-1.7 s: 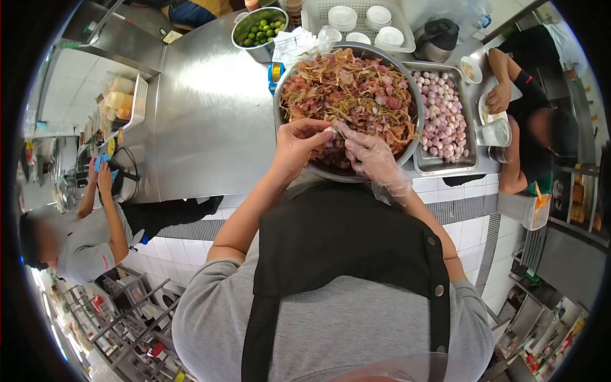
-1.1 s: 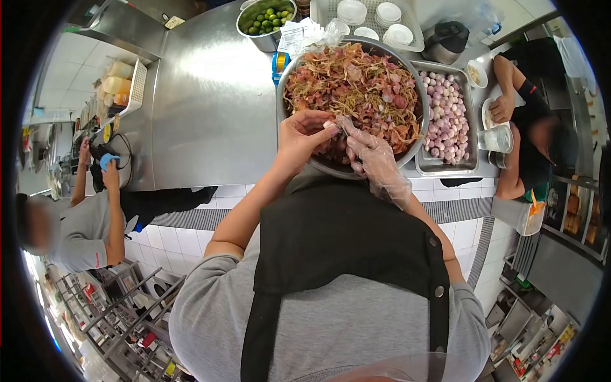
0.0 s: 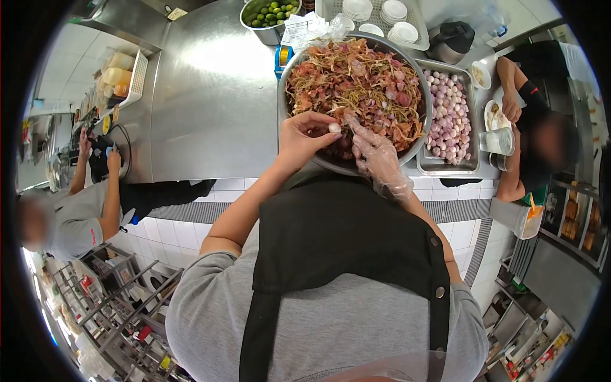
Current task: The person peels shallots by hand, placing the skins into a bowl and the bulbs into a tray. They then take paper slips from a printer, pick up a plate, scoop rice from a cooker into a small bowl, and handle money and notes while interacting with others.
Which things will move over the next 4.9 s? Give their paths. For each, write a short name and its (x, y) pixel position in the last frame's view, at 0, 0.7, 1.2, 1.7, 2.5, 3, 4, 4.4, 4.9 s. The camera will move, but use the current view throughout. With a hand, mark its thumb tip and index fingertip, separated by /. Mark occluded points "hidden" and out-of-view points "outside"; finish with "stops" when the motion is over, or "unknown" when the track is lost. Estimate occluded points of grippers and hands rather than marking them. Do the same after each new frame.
left hand: (335, 133)/(333, 119) (335, 139)/(331, 118) (332, 138)/(333, 126) (334, 143)/(334, 127) (333, 136)/(335, 125) (338, 138)/(334, 124) (363, 137)/(366, 129) (343, 152)/(343, 151) (345, 119)/(350, 110)
right hand: (353, 138)/(345, 122) (348, 143)/(339, 123) (352, 147)/(347, 118) (348, 151)/(339, 128) (347, 146)/(341, 127) (349, 137)/(342, 127) (424, 116)/(424, 118) (464, 123)/(465, 122) (408, 127)/(408, 104)

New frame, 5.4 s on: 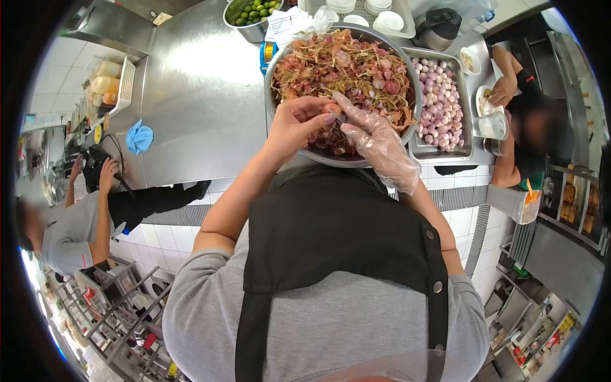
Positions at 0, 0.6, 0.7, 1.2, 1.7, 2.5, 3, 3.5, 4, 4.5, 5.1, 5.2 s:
small paring knife: (341, 119) (338, 120) (339, 118) (337, 121) (342, 125) (349, 110) (330, 126) (331, 129) (332, 124) (332, 121) (329, 127) (328, 128)
shallot: (332, 111) (327, 114) (328, 112) (326, 113) (332, 116) (326, 120) (316, 121) (320, 121) stops
left hand: (330, 114)/(332, 100) (324, 115)/(328, 109) (328, 115)/(328, 105) (326, 121)/(316, 113) (328, 131)/(323, 118) (323, 120)/(323, 110) (317, 123)/(316, 108) (320, 124)/(320, 114) (321, 125)/(321, 112) (320, 122)/(318, 108) (314, 116)/(318, 108) (314, 117)/(319, 110)
right hand: (345, 125)/(337, 100) (344, 127)/(333, 107) (342, 122)/(333, 105) (339, 127)/(333, 106) (344, 127)/(339, 103) (348, 115)/(346, 92) (333, 134)/(327, 111) (337, 137)/(326, 113) (336, 131)/(326, 120) (337, 125)/(326, 108) (333, 134)/(334, 106) (331, 135)/(331, 109)

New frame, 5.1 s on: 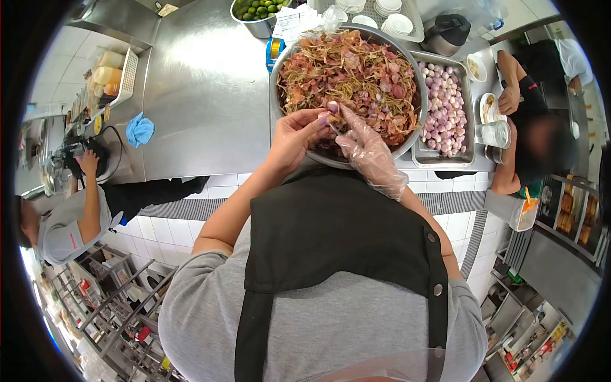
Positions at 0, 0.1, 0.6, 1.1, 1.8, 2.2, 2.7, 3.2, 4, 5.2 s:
small paring knife: (335, 129) (334, 130) (338, 128) (334, 128) (338, 118) (337, 113) (338, 118) (340, 123) (341, 119) hidden
shallot: (325, 117) (325, 118) (329, 122) (327, 125) (331, 127) (327, 123) (325, 113) (332, 118) (328, 115) (318, 101)
left hand: (320, 117)/(324, 109) (320, 118)/(325, 111) (324, 126)/(325, 112) (327, 123)/(327, 115) (331, 128)/(329, 116) (319, 123)/(329, 111) (315, 111)/(324, 99) (329, 120)/(331, 109) (324, 116)/(327, 104) (312, 102)/(318, 88)
right hand: (339, 136)/(341, 107) (337, 137)/(337, 110) (340, 133)/(336, 119) (338, 133)/(331, 118) (340, 119)/(333, 116) (341, 117)/(334, 109) (368, 101)/(371, 80) (342, 130)/(334, 107) (344, 126)/(334, 106) (380, 102)/(379, 71)

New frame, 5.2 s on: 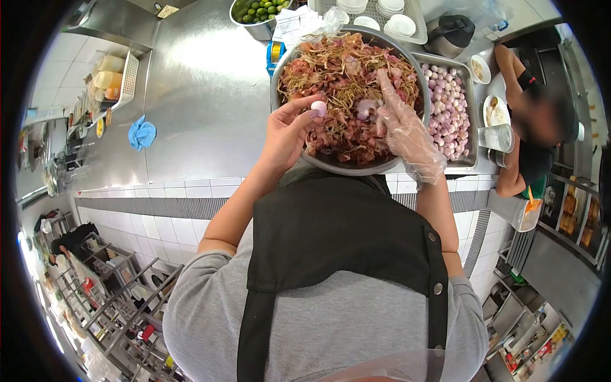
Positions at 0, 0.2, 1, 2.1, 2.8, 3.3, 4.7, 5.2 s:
left hand: (313, 110)/(318, 95) (317, 111)/(325, 95) (365, 124)/(361, 114) (333, 111)/(334, 100) (334, 115)/(334, 108) (333, 116)/(334, 105) (336, 116)/(330, 99) (331, 117)/(330, 104)
right hand: (381, 110)/(380, 77) (385, 104)/(382, 72) (455, 105)/(454, 106) (355, 130)/(351, 103) (352, 129)/(342, 114) (350, 132)/(342, 109) (348, 123)/(339, 109) (346, 128)/(338, 114)

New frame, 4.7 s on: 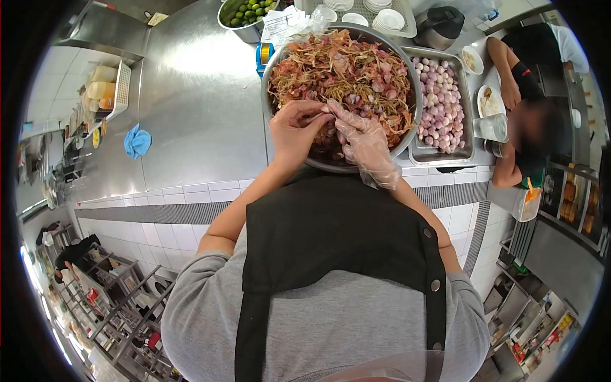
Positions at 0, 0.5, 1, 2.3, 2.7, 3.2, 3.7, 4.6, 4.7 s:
small paring knife: (333, 116) (331, 118) (337, 116) (342, 110) (334, 130) (357, 118) (360, 119) (367, 121) (336, 134)
small purple shallot: (326, 109) (320, 113) (319, 116) (321, 119) (321, 121) (309, 110) hidden hidden hidden
left hand: (327, 114)/(319, 98) (322, 116)/(320, 103) (322, 115)/(319, 100) (320, 116)/(318, 106) (321, 126)/(318, 105) (317, 116)/(307, 91) (356, 128)/(359, 109) (314, 132)/(321, 124) (313, 133)/(322, 125)
right hand: (339, 121)/(329, 107) (337, 125)/(328, 112) (342, 121)/(332, 108) (343, 115)/(338, 98) (340, 137)/(332, 103) (361, 127)/(361, 107) (423, 104)/(421, 106) (373, 125)/(363, 116) (346, 143)/(337, 139)

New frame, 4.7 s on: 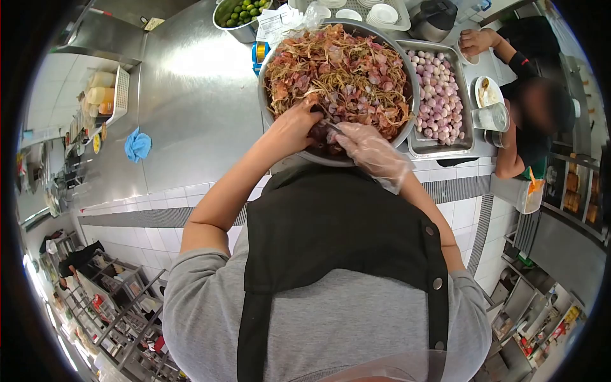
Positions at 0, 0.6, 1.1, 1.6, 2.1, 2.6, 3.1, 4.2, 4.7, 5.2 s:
small paring knife: (333, 127) (362, 115) (373, 107) (361, 109) (350, 112) (339, 117) (337, 118) (362, 99) (338, 120) (339, 119)
left hand: (311, 127)/(319, 119) (306, 135)/(311, 129) (343, 126)/(348, 121) (335, 109)/(343, 99) (328, 107)/(333, 86) (331, 115)/(333, 93) (330, 119)/(330, 100) (326, 114)/(323, 95) (331, 117)/(327, 98) (331, 120)/(326, 104)
right hand: (343, 136)/(335, 132) (366, 123)/(369, 119) (372, 114)/(371, 115) (369, 116)/(358, 118) (357, 122)/(354, 97) (340, 122)/(339, 98) (343, 123)/(335, 98) (365, 104)/(358, 79) (341, 128)/(334, 102) (347, 125)/(337, 101)

